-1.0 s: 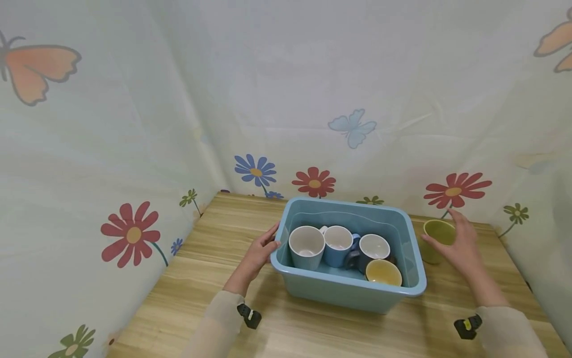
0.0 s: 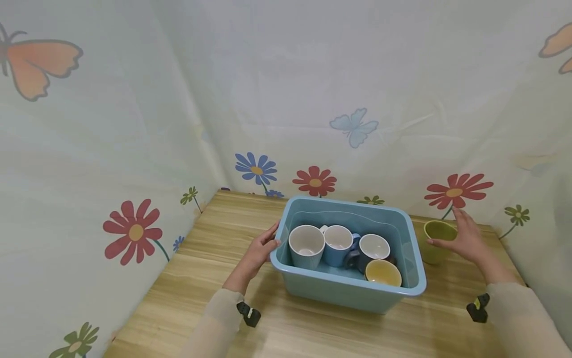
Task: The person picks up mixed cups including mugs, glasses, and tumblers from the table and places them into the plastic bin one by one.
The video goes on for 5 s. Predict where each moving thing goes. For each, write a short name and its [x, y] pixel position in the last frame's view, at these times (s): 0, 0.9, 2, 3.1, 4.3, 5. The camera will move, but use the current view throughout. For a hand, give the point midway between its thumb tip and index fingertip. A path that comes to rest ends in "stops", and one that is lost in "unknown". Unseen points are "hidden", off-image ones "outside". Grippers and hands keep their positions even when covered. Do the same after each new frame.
yellow-green mug: [437, 243] [437, 243] [436, 242] [436, 236] [444, 220] [446, 215]
right hand: [431, 221] [429, 231] [428, 234] [431, 227] [438, 211] [438, 207]

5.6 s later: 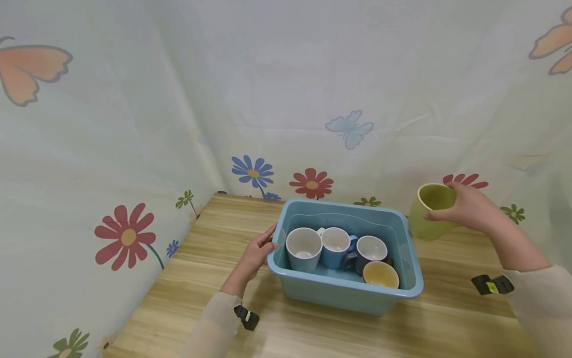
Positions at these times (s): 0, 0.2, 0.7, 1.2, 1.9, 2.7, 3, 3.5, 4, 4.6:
yellow-green mug: [432, 211] [427, 210] [408, 210] [387, 215] [363, 226] [343, 238] [339, 242] [336, 248] [335, 252] [333, 256]
right hand: [425, 206] [418, 207] [399, 203] [379, 208] [354, 218] [336, 225] [331, 231] [328, 236] [326, 242] [326, 248]

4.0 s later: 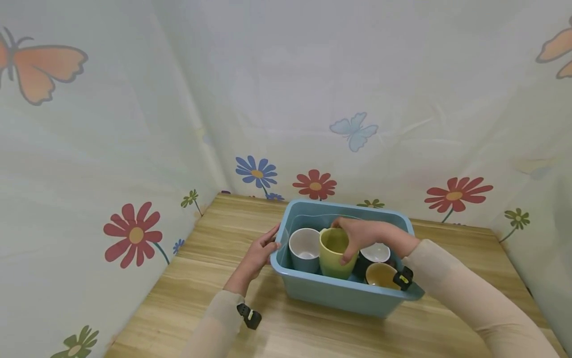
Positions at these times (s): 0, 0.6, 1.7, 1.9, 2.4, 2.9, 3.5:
yellow-green mug: [337, 253] [335, 257] [330, 263] [329, 263] [328, 265] stops
right hand: [329, 243] [328, 249] [324, 259] [323, 260] [320, 264] stops

